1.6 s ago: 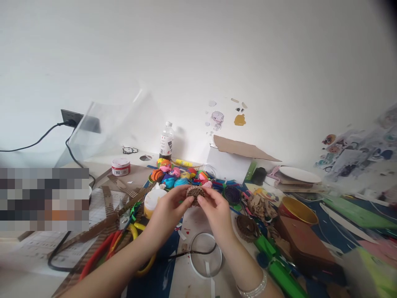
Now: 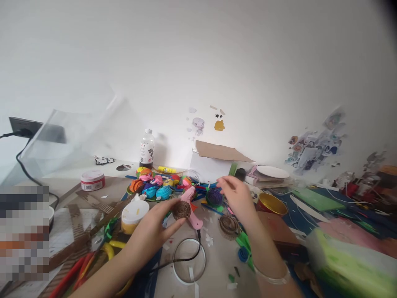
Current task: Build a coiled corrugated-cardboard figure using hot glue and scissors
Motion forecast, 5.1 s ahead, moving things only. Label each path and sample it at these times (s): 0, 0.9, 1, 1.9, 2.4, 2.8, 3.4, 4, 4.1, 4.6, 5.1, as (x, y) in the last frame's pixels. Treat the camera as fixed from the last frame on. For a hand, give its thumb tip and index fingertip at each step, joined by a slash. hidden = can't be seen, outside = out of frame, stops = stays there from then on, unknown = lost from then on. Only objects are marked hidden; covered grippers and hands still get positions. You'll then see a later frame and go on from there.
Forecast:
small cup-shaped cardboard coil: (181, 210) hidden hidden (176, 233) stops
wide coil of corrugated cardboard strip: (229, 225) (223, 227) (221, 228) (167, 209) (171, 209) (174, 206) (156, 197) (161, 198) (162, 200) (172, 204) (175, 205)
left hand: (182, 218)/(182, 200) (184, 227)/(188, 223) (184, 227)/(189, 225) (179, 204)/(180, 203) (183, 207)/(182, 207) (183, 207)/(179, 211) (165, 195)/(162, 198) (167, 195)/(164, 196) (168, 197)/(165, 198) (177, 202)/(176, 203) (181, 207)/(177, 208)
right hand: (219, 180)/(214, 184) (225, 238)/(221, 223) (225, 239)/(221, 224) (180, 214)/(183, 188) (196, 196)/(194, 194) (213, 185)/(211, 184) (225, 180)/(223, 181) (243, 177)/(243, 178) (232, 180)/(239, 177) (182, 215)/(177, 204) (186, 215)/(178, 199)

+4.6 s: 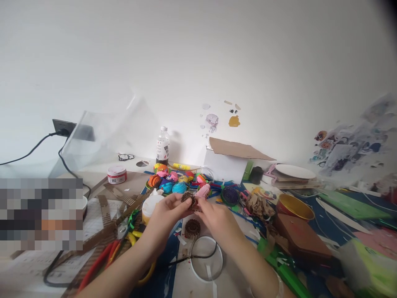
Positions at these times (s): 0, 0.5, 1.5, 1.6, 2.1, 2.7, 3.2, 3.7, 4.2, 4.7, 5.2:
wide coil of corrugated cardboard strip: (189, 199) (192, 201) (194, 225) (199, 225) (195, 227) (194, 226) (198, 220) (198, 220) (198, 218) (195, 227) (197, 222)
left hand: (194, 198)/(193, 199) (198, 204)/(193, 204) (205, 230)/(202, 235) (206, 232)/(202, 235) (202, 240)/(201, 242) (206, 238)/(203, 243) (210, 226)/(204, 226) (207, 225)/(206, 228) (207, 221)/(205, 228) (206, 236)/(205, 247) (205, 231)/(203, 238)
right hand: (197, 211)/(193, 200) (203, 212)/(194, 195) (198, 233)/(188, 215) (198, 232)/(194, 220) (201, 239)/(187, 218) (198, 234)/(184, 216) (192, 232)/(199, 213) (193, 230)/(198, 217) (194, 235)/(195, 211) (190, 246)/(194, 224) (191, 237)/(193, 221)

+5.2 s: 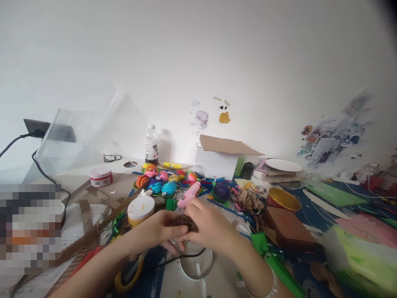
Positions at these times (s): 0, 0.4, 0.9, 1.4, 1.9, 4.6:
wide coil of corrugated cardboard strip: (185, 223) (177, 228) (179, 233) (183, 239) (178, 241) (159, 197)
pink hot glue gun: (189, 196) (189, 196) (189, 196) (189, 196) (189, 196) (197, 209)
left hand: (192, 231)/(191, 238) (190, 235)/(184, 251) (189, 252)/(177, 263) (187, 257)/(173, 269) (189, 261)/(180, 264) (163, 195)/(168, 196)
right hand: (180, 238)/(182, 221) (186, 235)/(171, 220) (183, 245)/(171, 225) (181, 254)/(168, 233) (187, 245)/(173, 235) (190, 211)/(190, 212)

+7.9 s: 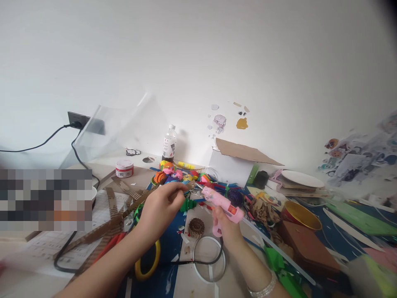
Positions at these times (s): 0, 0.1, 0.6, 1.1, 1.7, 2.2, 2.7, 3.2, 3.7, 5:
wide coil of corrugated cardboard strip: (178, 197) (178, 197) (182, 200) (184, 197) (192, 208) (197, 213) (194, 211) (194, 212) (197, 220) (200, 209)
left hand: (182, 193)/(187, 193) (182, 192)/(187, 192) (186, 196)/(193, 195) (189, 195)/(194, 198) (198, 194)/(197, 199) (209, 209)/(201, 209) (208, 213)/(192, 216) (209, 221)/(195, 221) (211, 233)/(203, 229) (205, 203)/(207, 209)
right hand: (214, 205)/(217, 222) (214, 205)/(217, 221) (214, 202)/(218, 219) (211, 202)/(214, 203) (216, 199)/(210, 195) (212, 205)/(210, 216) (208, 207)/(203, 213) (206, 214)/(192, 210) (209, 218)/(193, 217) (210, 209)/(201, 196)

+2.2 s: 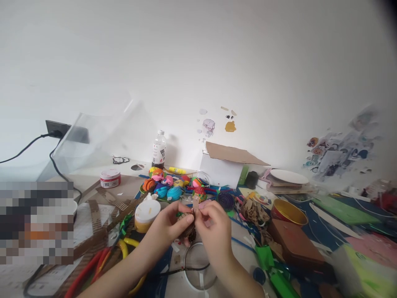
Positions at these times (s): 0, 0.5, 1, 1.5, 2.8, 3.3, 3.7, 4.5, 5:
small cup-shaped cardboard coil: (189, 236) (189, 236) (189, 236) (189, 236) (189, 236) (189, 236) (189, 236) (189, 233) (194, 205)
wide coil of corrugated cardboard strip: (185, 220) (182, 218) (181, 220) (185, 227) (188, 216) (191, 209) (189, 212) (178, 202) (182, 208)
left hand: (197, 216)/(190, 215) (196, 219)/(180, 224) (197, 227)/(183, 229) (199, 239)/(192, 237) (192, 209)/(196, 215) (194, 211)/(191, 211) (191, 208)/(191, 211) (181, 205)/(177, 198) (188, 217)/(186, 201)
right hand: (200, 211)/(199, 222) (196, 213)/(191, 220) (193, 221)/(179, 218) (196, 225)/(180, 225) (198, 215)/(188, 202) (198, 209)/(193, 196) (192, 210)/(190, 199) (181, 248)/(187, 227) (194, 214)/(197, 195)

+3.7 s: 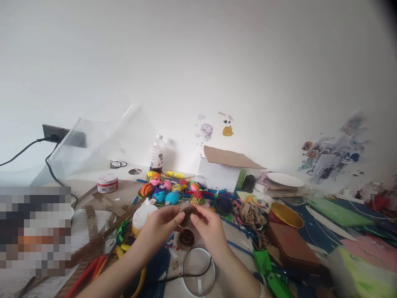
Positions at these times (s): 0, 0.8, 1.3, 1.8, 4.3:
small cup-shaped cardboard coil: (186, 239) (188, 238) (193, 209) (192, 210) (208, 207)
wide coil of corrugated cardboard strip: (188, 216) (178, 206) (182, 213) (185, 214) hidden
left hand: (190, 213)/(190, 215) (180, 210)/(176, 202) (187, 221)/(185, 206) (189, 222)/(190, 203) unknown
right hand: (190, 215)/(189, 204) (180, 253)/(186, 232) (192, 219)/(195, 200) (190, 217)/(189, 204) (199, 217)/(200, 196)

